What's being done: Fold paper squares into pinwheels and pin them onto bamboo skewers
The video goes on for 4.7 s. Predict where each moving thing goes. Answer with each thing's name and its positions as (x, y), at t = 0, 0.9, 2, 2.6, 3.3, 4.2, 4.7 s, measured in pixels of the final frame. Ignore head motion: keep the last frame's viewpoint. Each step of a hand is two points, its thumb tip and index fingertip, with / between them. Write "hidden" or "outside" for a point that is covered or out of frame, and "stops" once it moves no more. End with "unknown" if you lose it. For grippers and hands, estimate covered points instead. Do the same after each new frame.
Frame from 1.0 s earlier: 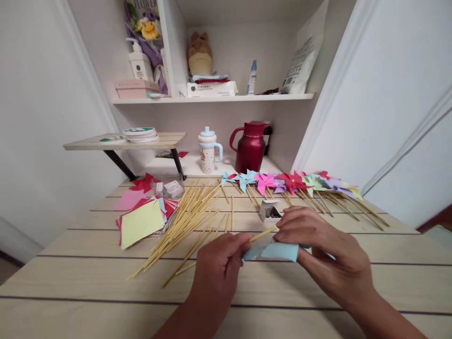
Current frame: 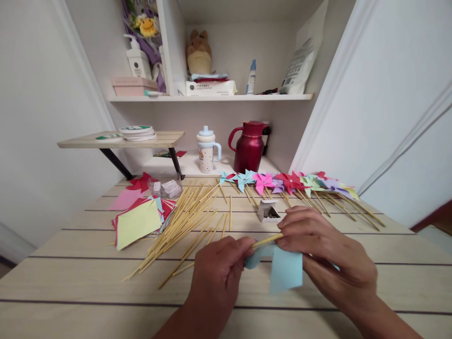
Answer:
light blue paper pinwheel: (280, 262) (282, 262) (284, 263) (289, 269) (295, 272) (292, 264) (293, 264)
bamboo skewer: (256, 244) (256, 244) (257, 245) (261, 251) (265, 256) (261, 252) (264, 255)
left hand: (246, 251)/(259, 246) (246, 251)/(258, 244) (246, 254)/(257, 244) (246, 265)/(257, 246) (251, 266)/(260, 248) (246, 267)/(257, 245) (252, 267)/(260, 247)
right hand: (291, 248)/(281, 250) (290, 247)/(281, 250) (291, 248)/(281, 251) (294, 255)/(293, 254) (296, 254)/(293, 254) (290, 255)/(291, 238) (293, 251)/(290, 252)

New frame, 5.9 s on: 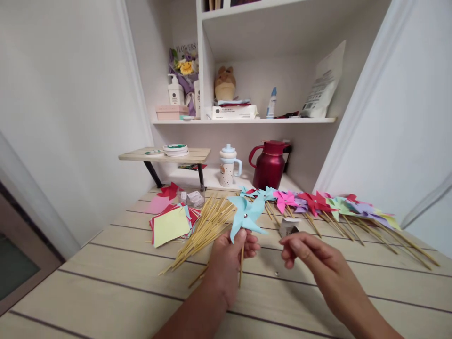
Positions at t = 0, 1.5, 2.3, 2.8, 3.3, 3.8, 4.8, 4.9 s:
light blue paper pinwheel: (246, 215) (244, 195) (334, 167) (301, 181) (304, 188) (300, 194) (299, 203) (299, 203)
bamboo skewer: (242, 256) (260, 232) (343, 203) (313, 209) (316, 216) (312, 219) (313, 224) (313, 224)
left hand: (250, 228)/(252, 235) (251, 230)/(256, 232) (243, 232)/(247, 227) (237, 227)/(240, 224) (241, 227)/(244, 226) (241, 222)/(242, 225) stops
right hand: (294, 243)/(284, 244) (267, 257)/(282, 275) (335, 221)/(333, 234) (314, 231)/(317, 228) (317, 232)/(324, 240) (315, 233)/(323, 241) (328, 225)/(327, 227) (336, 221)/(334, 224)

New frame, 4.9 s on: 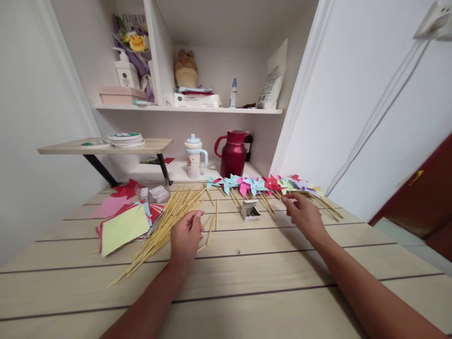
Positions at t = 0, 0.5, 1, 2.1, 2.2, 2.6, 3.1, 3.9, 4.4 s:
pale yellow paper square: (125, 229) (125, 229) (125, 229) (125, 229) (125, 229) (125, 229) (125, 229) (124, 218) (125, 220)
left hand: (201, 213)/(204, 215) (188, 208)/(193, 207) (189, 209)/(195, 209) (180, 206)/(187, 205) (184, 207)/(191, 207) (186, 210)/(194, 208) (150, 209)/(140, 195) (140, 215)/(116, 208) (139, 213)/(116, 208)
right hand: (282, 198)/(281, 202) (264, 212)/(263, 214) (260, 224)/(258, 214) (256, 228)/(251, 218) (256, 228)/(251, 218) (256, 226)/(255, 210) (263, 213)/(261, 204) (262, 214)/(259, 209) (262, 215)/(260, 211)

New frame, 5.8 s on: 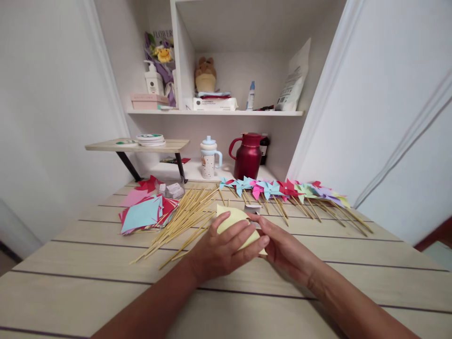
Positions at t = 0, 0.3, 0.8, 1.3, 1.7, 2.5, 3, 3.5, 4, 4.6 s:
pale yellow paper square: (239, 229) (247, 233) (254, 227) (244, 228) (204, 184) (243, 202) (252, 202) (250, 208) stops
left hand: (250, 253)/(268, 248) (251, 255)/(271, 248) (217, 210)/(227, 206) (235, 223)/(238, 226) (196, 189)/(197, 186) (228, 199)/(233, 193) (230, 201)/(241, 199) (219, 203)/(248, 197) (214, 201)/(251, 199) (214, 201)/(250, 199)
right hand: (257, 220)/(245, 217) (256, 224)/(254, 208) (267, 214)/(268, 192) (261, 217)/(259, 196) (264, 191)/(250, 190) (260, 216)/(261, 190) (265, 206)/(258, 203) (261, 205)/(258, 202) (263, 205)/(261, 205) (263, 206)/(262, 209)

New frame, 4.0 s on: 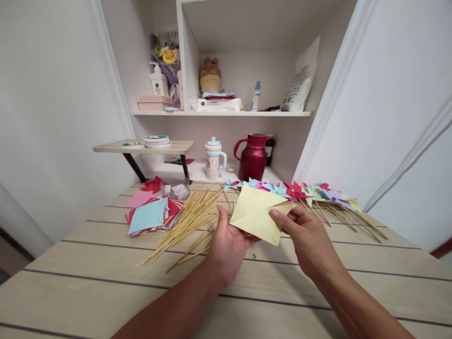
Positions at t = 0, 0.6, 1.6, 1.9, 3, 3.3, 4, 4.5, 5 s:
pale yellow paper square: (259, 213) (260, 215) (260, 228) (253, 223) (246, 210) (248, 212) (251, 214) (248, 213) (257, 225)
left hand: (222, 204)/(259, 202) (221, 204)/(258, 203) (256, 220)/(261, 216) (248, 215)/(254, 211) (237, 205)/(249, 199) (241, 208)/(251, 200) (258, 222)/(256, 201) (257, 221)/(254, 205) (251, 228)/(257, 241)
right hand: (272, 210)/(270, 209) (272, 210)/(271, 213) (269, 215)/(269, 210) (280, 208)/(278, 199) (262, 227)/(259, 228) (261, 224)/(261, 227) (263, 224)/(262, 229) (262, 224)/(263, 224) (263, 225)/(269, 196)

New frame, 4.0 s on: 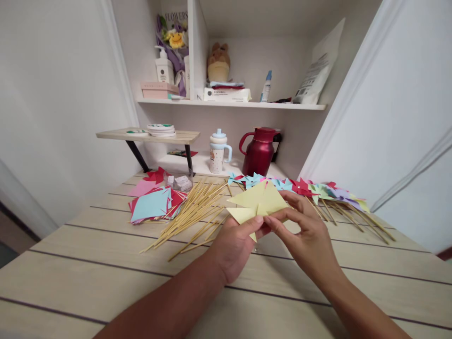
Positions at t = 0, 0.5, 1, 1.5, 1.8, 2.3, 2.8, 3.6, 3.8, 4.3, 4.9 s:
pale yellow paper square: (257, 206) (255, 206) (263, 218) (273, 205) (273, 201) (271, 210) (269, 206) (270, 208) stops
left hand: (266, 215)/(264, 194) (264, 213)/(261, 198) (256, 221)/(261, 234) (255, 205)/(240, 186) (269, 214)/(260, 207) (263, 216)/(263, 221) (261, 213)/(258, 220) (263, 215)/(260, 232) (266, 215)/(264, 231) (251, 203)/(263, 212) (256, 207)/(264, 213)
right hand: (269, 217)/(268, 223) (269, 217)/(270, 217) (270, 219)/(278, 189) (273, 212)/(269, 204) (275, 210)/(266, 204) (270, 217)/(262, 212) (277, 206)/(264, 198) (274, 208)/(267, 199) (273, 210)/(266, 206) (273, 209)/(265, 204) (270, 211)/(261, 206)

